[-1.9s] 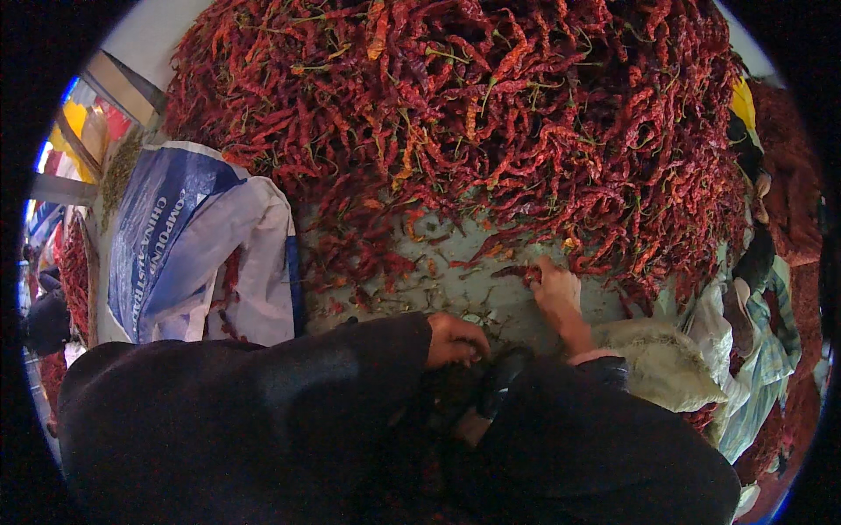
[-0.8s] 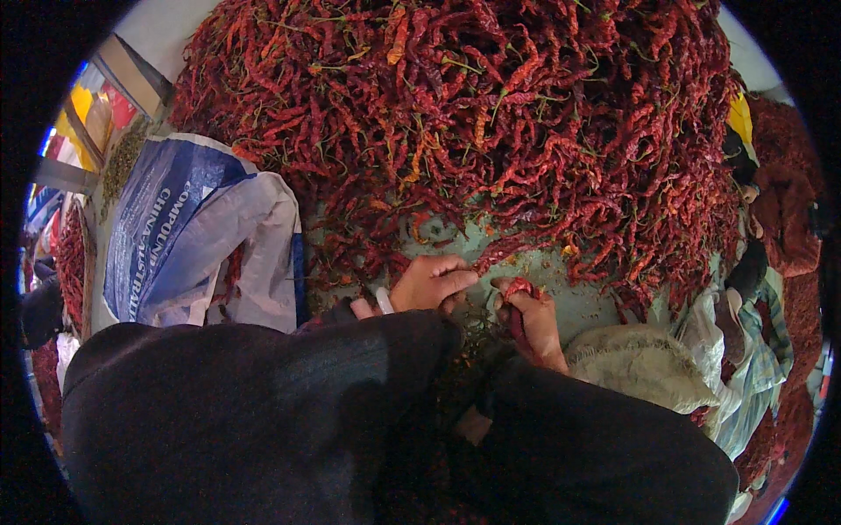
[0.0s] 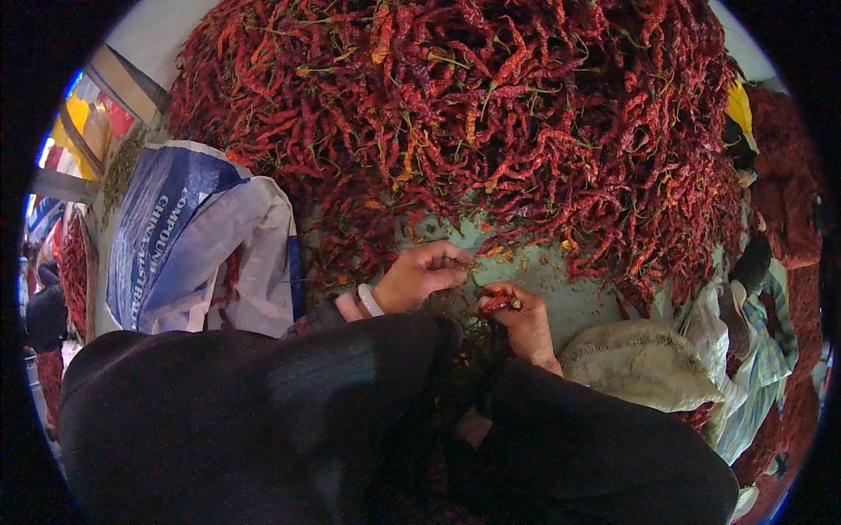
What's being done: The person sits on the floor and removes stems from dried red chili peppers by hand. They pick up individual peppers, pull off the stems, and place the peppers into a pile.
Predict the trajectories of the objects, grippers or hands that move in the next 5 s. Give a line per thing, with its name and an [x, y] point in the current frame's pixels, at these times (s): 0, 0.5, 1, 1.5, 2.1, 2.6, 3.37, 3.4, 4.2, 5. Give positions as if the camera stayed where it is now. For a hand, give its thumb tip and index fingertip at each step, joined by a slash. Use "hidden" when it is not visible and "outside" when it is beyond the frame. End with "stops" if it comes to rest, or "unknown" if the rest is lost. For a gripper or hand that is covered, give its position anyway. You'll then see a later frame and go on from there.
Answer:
bunch of dried red chilies: [498, 306] [489, 310] [490, 321] [484, 345] [551, 340] [562, 319] [669, 294] [670, 292] [502, 268] [456, 278]
left hand: [462, 274]/[471, 266] [460, 268]/[476, 261] [464, 276]/[478, 268] [472, 323]/[486, 320] [435, 310]/[456, 302] [467, 299]/[479, 288] [471, 261]/[465, 253] [471, 260]/[464, 254] [466, 282]/[464, 282] [425, 225]/[439, 214]
right hand: [486, 307]/[483, 293] [478, 300]/[471, 297] [480, 317]/[474, 307] [464, 336]/[456, 326] [553, 325]/[534, 321] [553, 307]/[551, 298] [654, 288]/[648, 278] [658, 282]/[653, 274] [491, 236]/[484, 236] [443, 261]/[440, 253]

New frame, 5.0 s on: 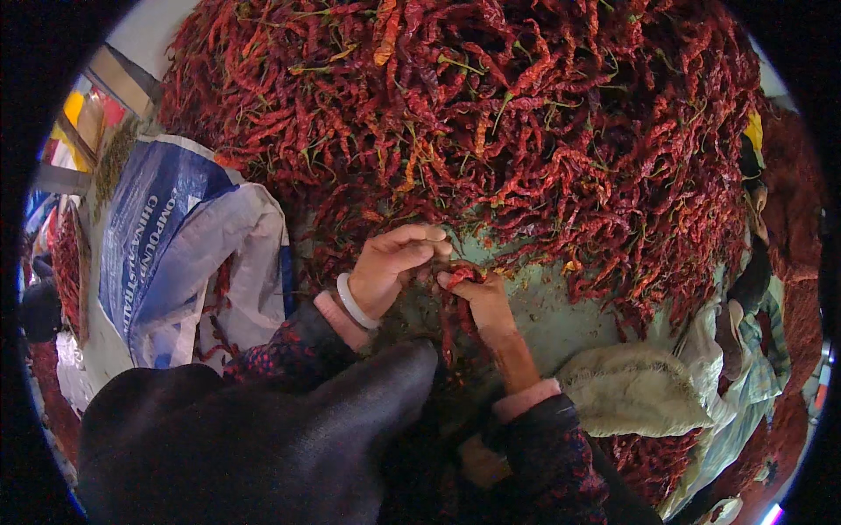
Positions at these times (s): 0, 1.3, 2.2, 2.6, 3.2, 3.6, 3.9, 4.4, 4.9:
bunch of dried red chilies: [456, 299] [540, 292] [408, 267] [533, 273] [600, 208] hidden hidden hidden hidden
left hand: [426, 244]/[442, 232] [468, 374]/[487, 365] [460, 385]/[475, 384] [464, 381]/[478, 382] [464, 380]/[473, 381] [465, 377]/[477, 379] [459, 376]/[471, 377] [463, 376]/[478, 374] [467, 373]/[480, 373]
right hand: [444, 281]/[441, 272] [525, 281]/[521, 272] [414, 275]/[414, 247] [521, 268]/[523, 259] [595, 216]/[603, 184] [604, 186]/[610, 156] [570, 210]/[573, 173] [532, 274]/[540, 254] [527, 298]/[523, 252]

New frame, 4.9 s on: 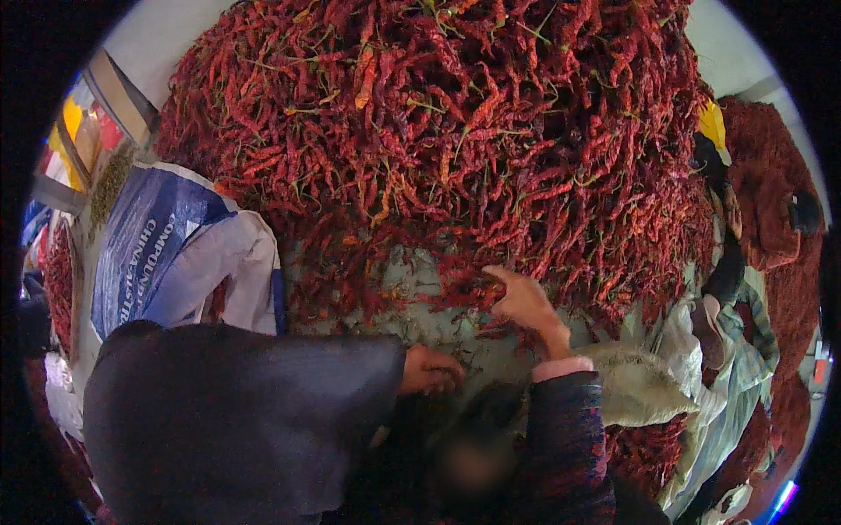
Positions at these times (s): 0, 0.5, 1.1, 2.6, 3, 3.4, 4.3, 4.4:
bunch of dried red chilies: hidden [561, 323] [541, 346] [493, 342] [489, 340] [484, 328] [493, 335] [490, 336]
left hand: [446, 379]/[459, 379] [449, 377]/[461, 376] [425, 285]/[437, 283] [449, 260]/[462, 274] [444, 254]/[456, 265] [453, 272]/[466, 280] [435, 297]/[437, 274] [433, 285]/[434, 260]
right hand: [496, 309]/[490, 268] [568, 288]/[564, 288] [556, 310]/[547, 305] [500, 310]/[495, 309] [499, 305]/[494, 309] [485, 293]/[480, 294] [493, 305]/[492, 301] [481, 308]/[483, 302]

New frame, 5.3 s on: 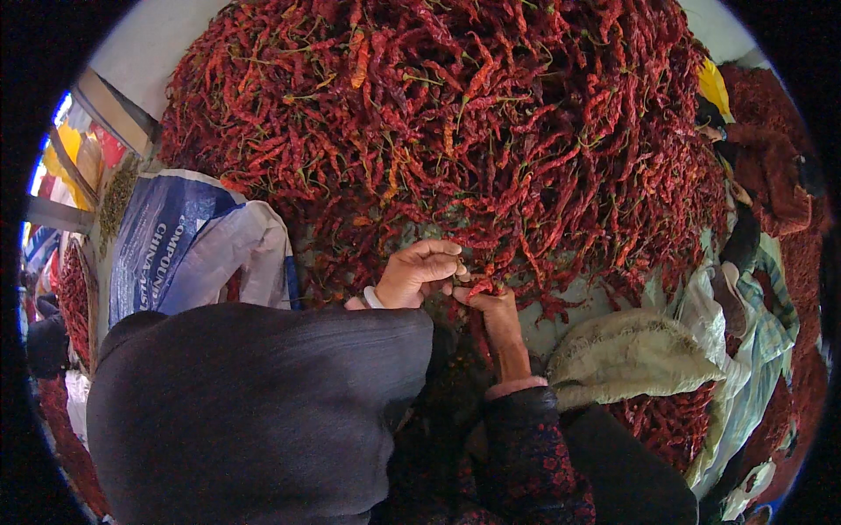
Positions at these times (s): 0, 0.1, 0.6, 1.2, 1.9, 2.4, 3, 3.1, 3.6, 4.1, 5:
bunch of dried red chilies: [478, 308] [478, 310] [460, 329] [456, 333] [458, 325] [480, 314] [484, 314] [486, 313] [474, 316] [468, 320] [462, 320]
left hand: [450, 264]/[457, 249] [450, 266]/[458, 251] [445, 294]/[453, 286] [436, 297]/[441, 283] [436, 294]/[451, 284] [452, 268]/[464, 252] [451, 256]/[479, 244] [449, 256]/[476, 238] [417, 259]/[439, 242] [425, 273]/[439, 256] [429, 250]/[444, 212]
right hand: [461, 292]/[460, 277] [461, 296]/[460, 281] [442, 315]/[437, 307] [432, 319]/[426, 305] [431, 306]/[433, 291] [451, 295]/[450, 289] [466, 291]/[458, 277] [469, 290]/[462, 273] [441, 302]/[446, 291] [440, 306]/[441, 299] [437, 296]/[441, 298]

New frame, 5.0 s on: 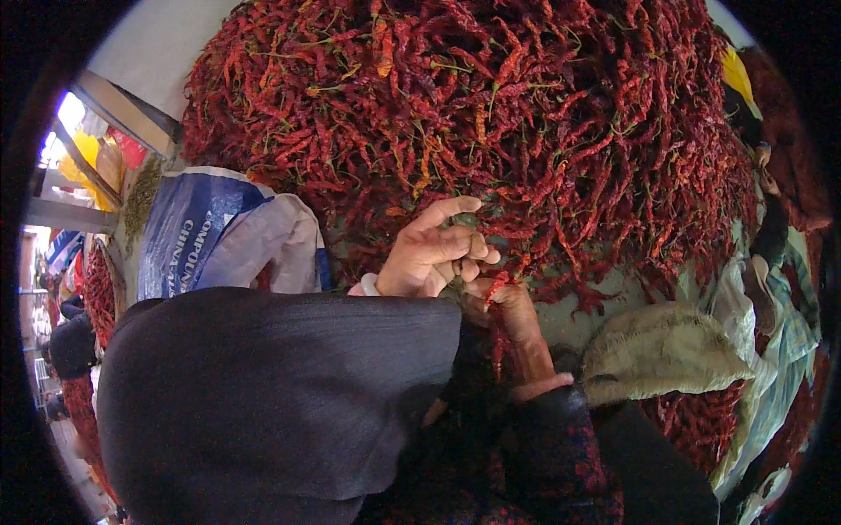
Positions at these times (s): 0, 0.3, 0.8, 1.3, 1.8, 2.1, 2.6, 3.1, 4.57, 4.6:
bunch of dried red chilies: [497, 312] [488, 312] [476, 335] [570, 337] [557, 349] [560, 352] [561, 349] [550, 333] [519, 325] [519, 325]
orange-red dried chili: hidden [517, 270] [517, 270] [517, 270] [517, 270] [517, 270] [517, 270] [556, 261] [543, 316] [544, 316]
left hand: [463, 240]/[477, 201] [459, 246]/[471, 216] [455, 282]/[472, 259] [456, 241]/[470, 223] [500, 313]/[519, 304] [519, 305]/[531, 296] [520, 284]/[520, 265] [520, 290]/[509, 270] [499, 257]/[501, 234] [495, 255]/[496, 235]
right hand: [471, 287]/[475, 290] [467, 290]/[471, 296] [458, 311]/[459, 314] [575, 290]/[562, 289] [561, 314]/[560, 315] [566, 310]/[569, 326] [574, 306]/[571, 322] [552, 297]/[551, 296] [513, 305]/[519, 289] [514, 305]/[520, 288]

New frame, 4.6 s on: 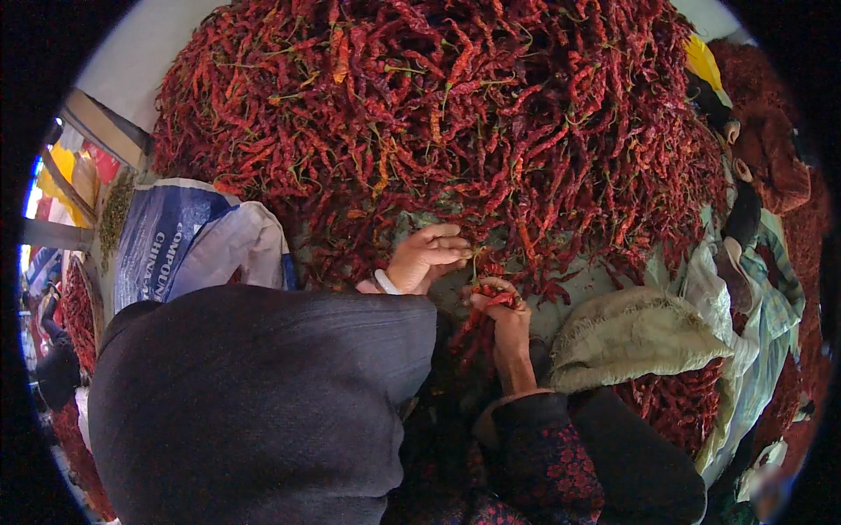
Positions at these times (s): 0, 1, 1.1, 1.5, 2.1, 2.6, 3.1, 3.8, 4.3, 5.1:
bunch of dried red chilies: [484, 318] [472, 331] [471, 333] [473, 333] [464, 347] [529, 348] [527, 351] [512, 346] [508, 337] [483, 342]
curved bright red chili: hidden hidden hidden hidden hidden hidden hidden hidden [443, 245] [497, 313]
left hand: [455, 250]/[457, 231] [457, 271]/[466, 265] [455, 271]/[465, 265] [458, 259]/[471, 246] [461, 298]/[465, 288] [469, 360]/[482, 350] [482, 343]/[500, 336] [481, 221]/[480, 209] [445, 204]/[457, 203] [484, 285]/[496, 281]
right hand: [477, 298]/[483, 281] [460, 310]/[460, 303] [460, 313]/[460, 306] [463, 306]/[466, 303] [454, 320]/[448, 322] [534, 311]/[531, 312] [531, 317]/[528, 318] [520, 313]/[514, 320] [514, 302]/[510, 301] [474, 315]/[477, 306]

